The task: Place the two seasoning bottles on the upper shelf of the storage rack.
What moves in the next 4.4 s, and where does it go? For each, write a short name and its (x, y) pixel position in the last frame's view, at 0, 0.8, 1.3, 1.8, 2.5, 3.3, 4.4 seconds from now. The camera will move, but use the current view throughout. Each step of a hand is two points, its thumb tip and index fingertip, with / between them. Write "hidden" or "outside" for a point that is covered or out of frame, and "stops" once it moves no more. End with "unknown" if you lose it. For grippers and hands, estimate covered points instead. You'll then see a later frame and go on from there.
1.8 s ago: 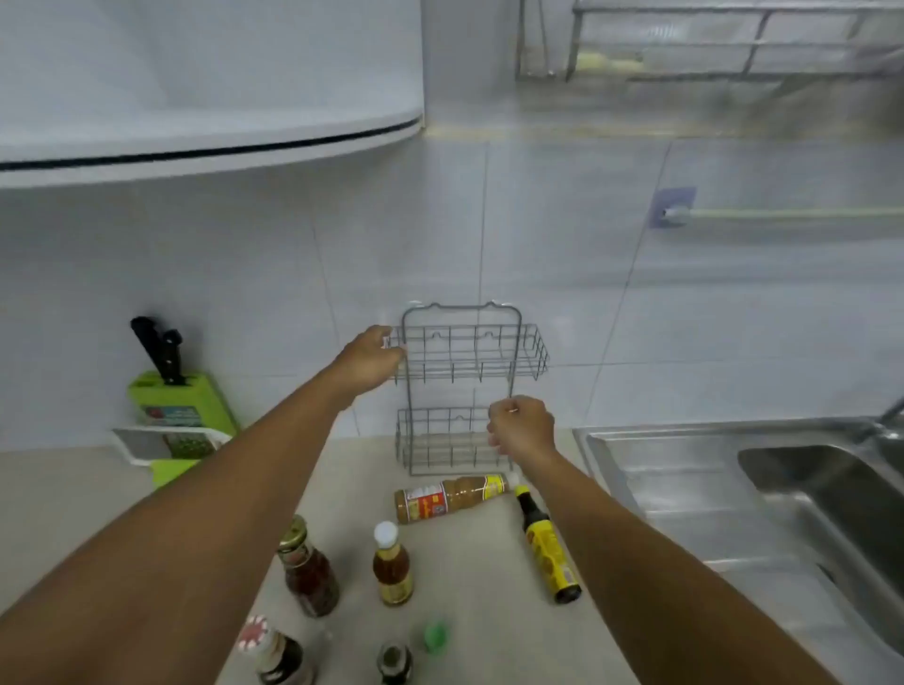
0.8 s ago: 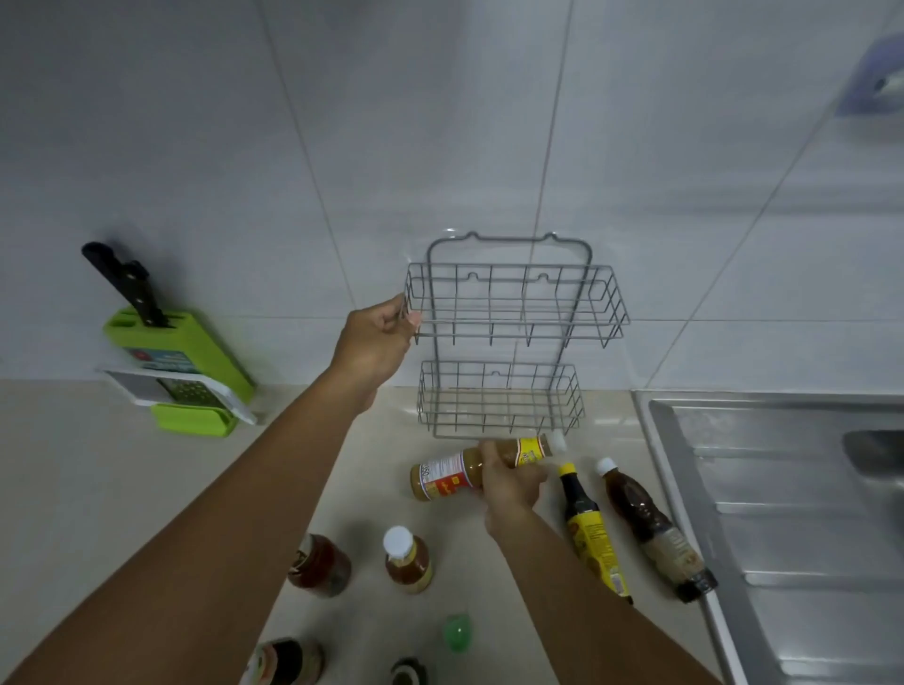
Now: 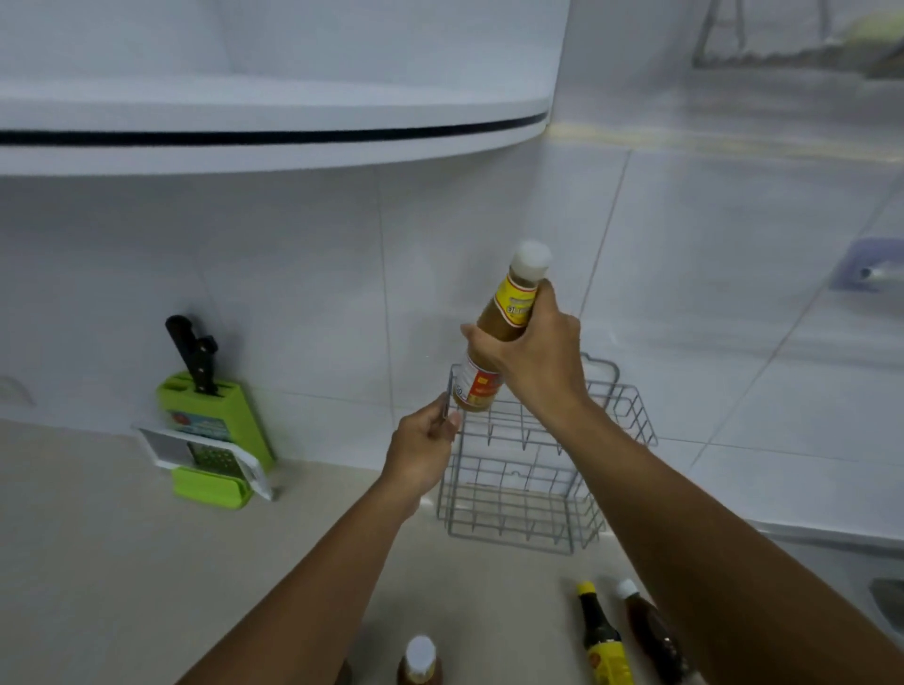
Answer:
tall tan sauce bottle with white cap: (500, 328) (469, 355) stops
Maggi bottle with yellow cap: (603, 644) (603, 644) (603, 644) (603, 644) (625, 669) (548, 351) (514, 387)
dark fish sauce bottle with white cap: (653, 633) (653, 633) (653, 633) (653, 633) (758, 684) (681, 366) (568, 384)
left hand: (458, 412)/(460, 387) (458, 417)/(457, 393) (470, 446)/(437, 432) (622, 578)/(612, 561) (636, 642)/(604, 614) (595, 377)/(561, 333) (538, 356)/(515, 359)
right hand: (464, 326)/(510, 295) (440, 384)/(462, 346) (451, 428)/(476, 376) (651, 568)/(643, 551) (680, 660)/(689, 658) (610, 381)/(619, 346) (556, 400)/(555, 358)

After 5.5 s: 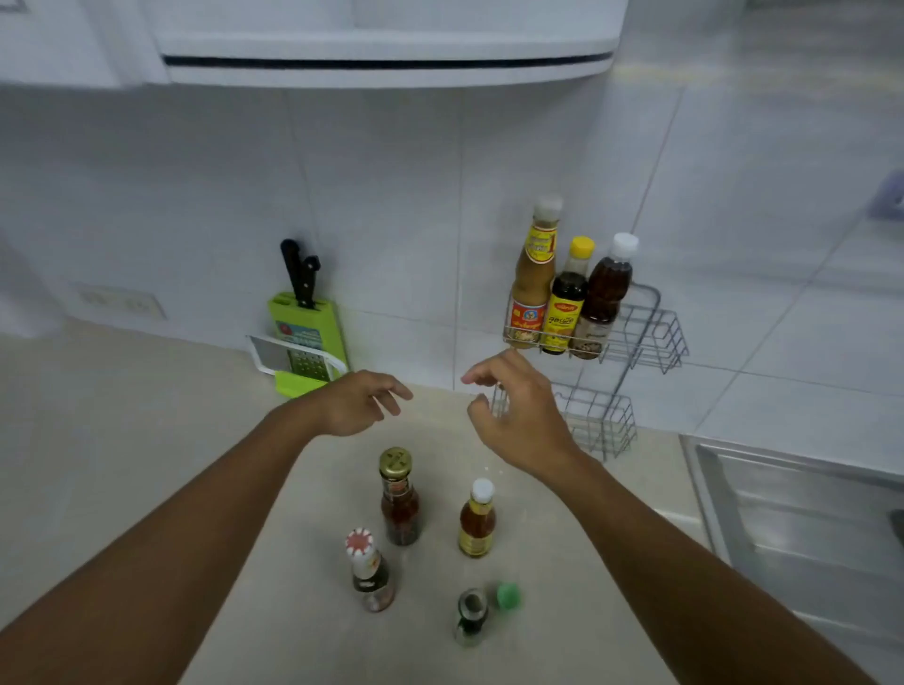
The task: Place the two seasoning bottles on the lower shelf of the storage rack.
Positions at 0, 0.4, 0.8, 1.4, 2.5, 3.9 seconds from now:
red sauce bottle with gold cap: (400, 500) (389, 506) (396, 465) (381, 452) (518, 397) (507, 392)
left hand: (374, 421)/(405, 413) (391, 549)/(401, 510) (379, 503)/(397, 477) (374, 494)/(402, 465) (517, 437)/(515, 374) (484, 421)/(499, 412)
right hand: (469, 408)/(459, 383) (370, 481)/(374, 445) (425, 462)/(402, 426) (421, 353)/(450, 354) (513, 393)/(515, 373) (500, 385)/(511, 371)

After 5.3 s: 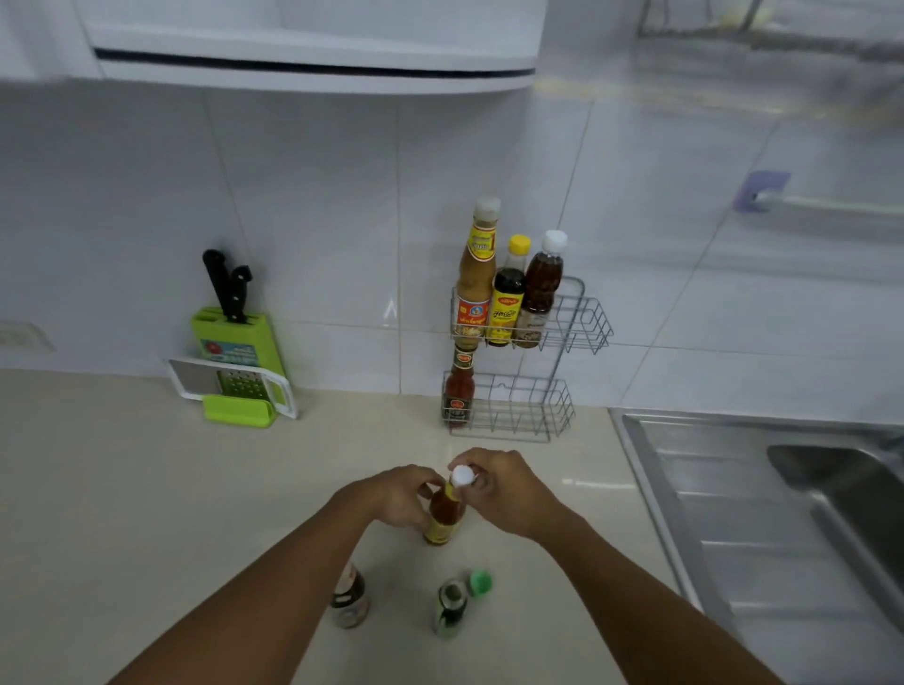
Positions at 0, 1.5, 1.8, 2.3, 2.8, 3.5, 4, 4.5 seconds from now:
small chili sauce bottle with white cap and yellow label: (446, 507) (523, 400) (524, 381) (501, 384) (489, 389) stops
small bottle with green and black label: (451, 606) (451, 606) (451, 606) (451, 606) (451, 606) (451, 606) (451, 606) (462, 536)
left hand: (433, 533)/(444, 485) (515, 440)/(504, 399) (462, 421)/(447, 393) (457, 421)/(457, 390) (442, 431)/(444, 388) (388, 432)/(408, 416) (348, 472)/(371, 459) (480, 569)/(473, 501)
right hand: (456, 490)/(451, 473) (512, 387)/(506, 395) (516, 382)/(527, 367) (494, 382)/(506, 371) (482, 384)/(493, 376) (489, 408)/(488, 392) (450, 626)/(432, 567) (465, 534)/(464, 509)

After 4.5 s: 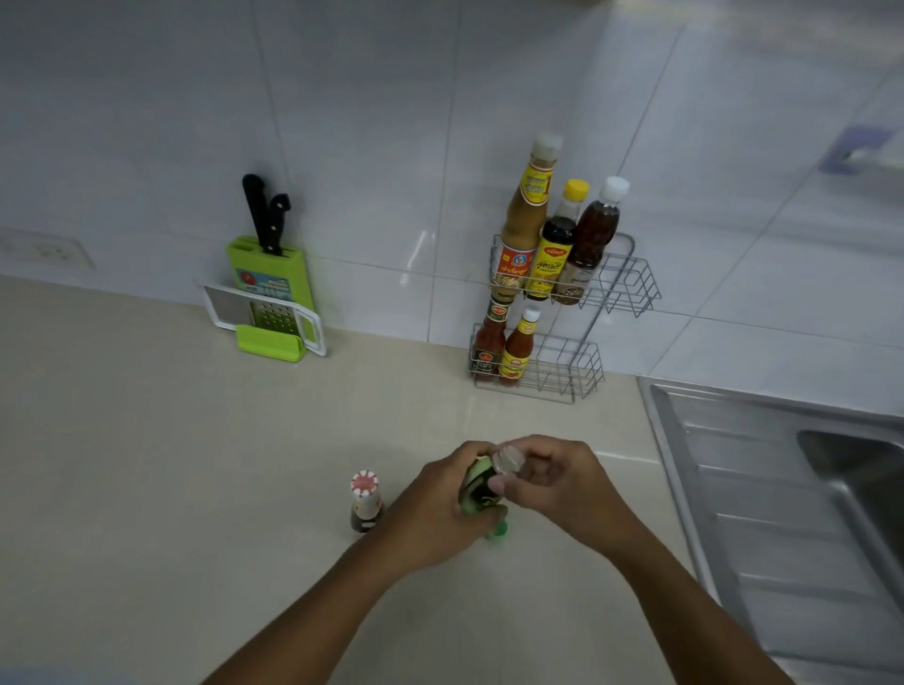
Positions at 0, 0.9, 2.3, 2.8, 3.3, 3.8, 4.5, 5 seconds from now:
small bottle with green and black label: (484, 482) (494, 423) (519, 434) (553, 388) (569, 358) (574, 345) (543, 364) (541, 366)
green bottle cap: (499, 528) (543, 383) (585, 376) (596, 351) (605, 330) (604, 333) (553, 343) (551, 343)
left hand: (509, 510)/(507, 446) (514, 448)/(504, 429) (567, 449)/(585, 442) (547, 409)/(551, 389) (590, 385)/(574, 317) (467, 368)/(459, 349) (486, 363)/(491, 353) (464, 371)/(458, 352)
right hand: (497, 477)/(496, 454) (547, 407)/(541, 365) (576, 378)/(587, 376) (586, 341)/(582, 381) (579, 327)/(575, 343) (578, 329)/(585, 335) (535, 357)/(548, 353) (554, 386)/(562, 349)

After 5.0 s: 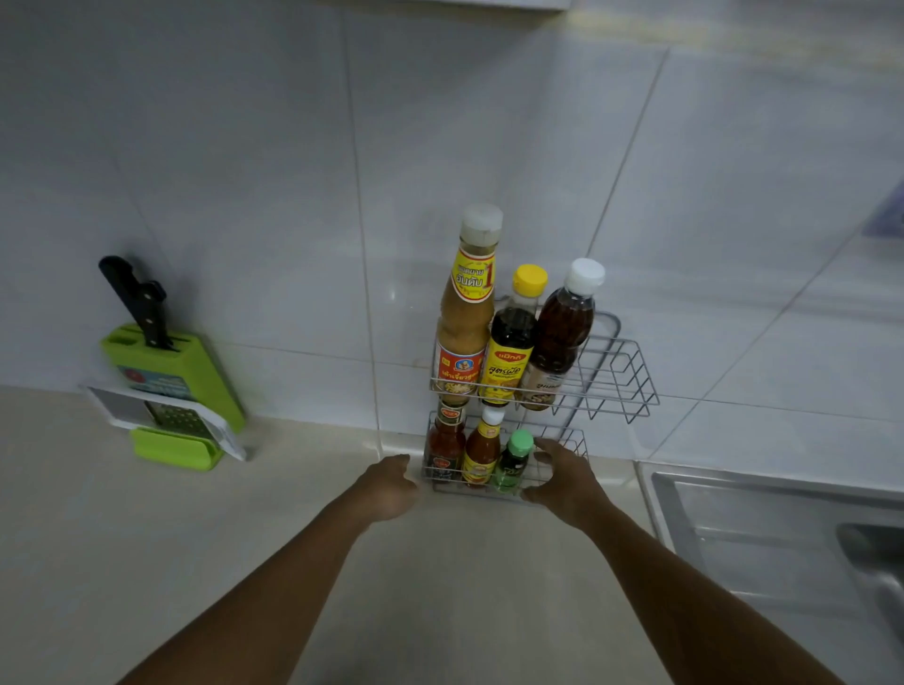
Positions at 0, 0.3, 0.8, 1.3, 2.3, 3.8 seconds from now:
dark bottle with red and white cap: outside outside outside outside outside (570, 453)
left hand: (407, 491)/(404, 456) (376, 478)/(393, 454) outside/(250, 626) outside outside/(461, 684) (445, 491)/(441, 447)
right hand: (526, 502)/(537, 446) (533, 497)/(541, 453) outside/(317, 642) outside (515, 547)/(500, 566) (562, 472)/(567, 449)

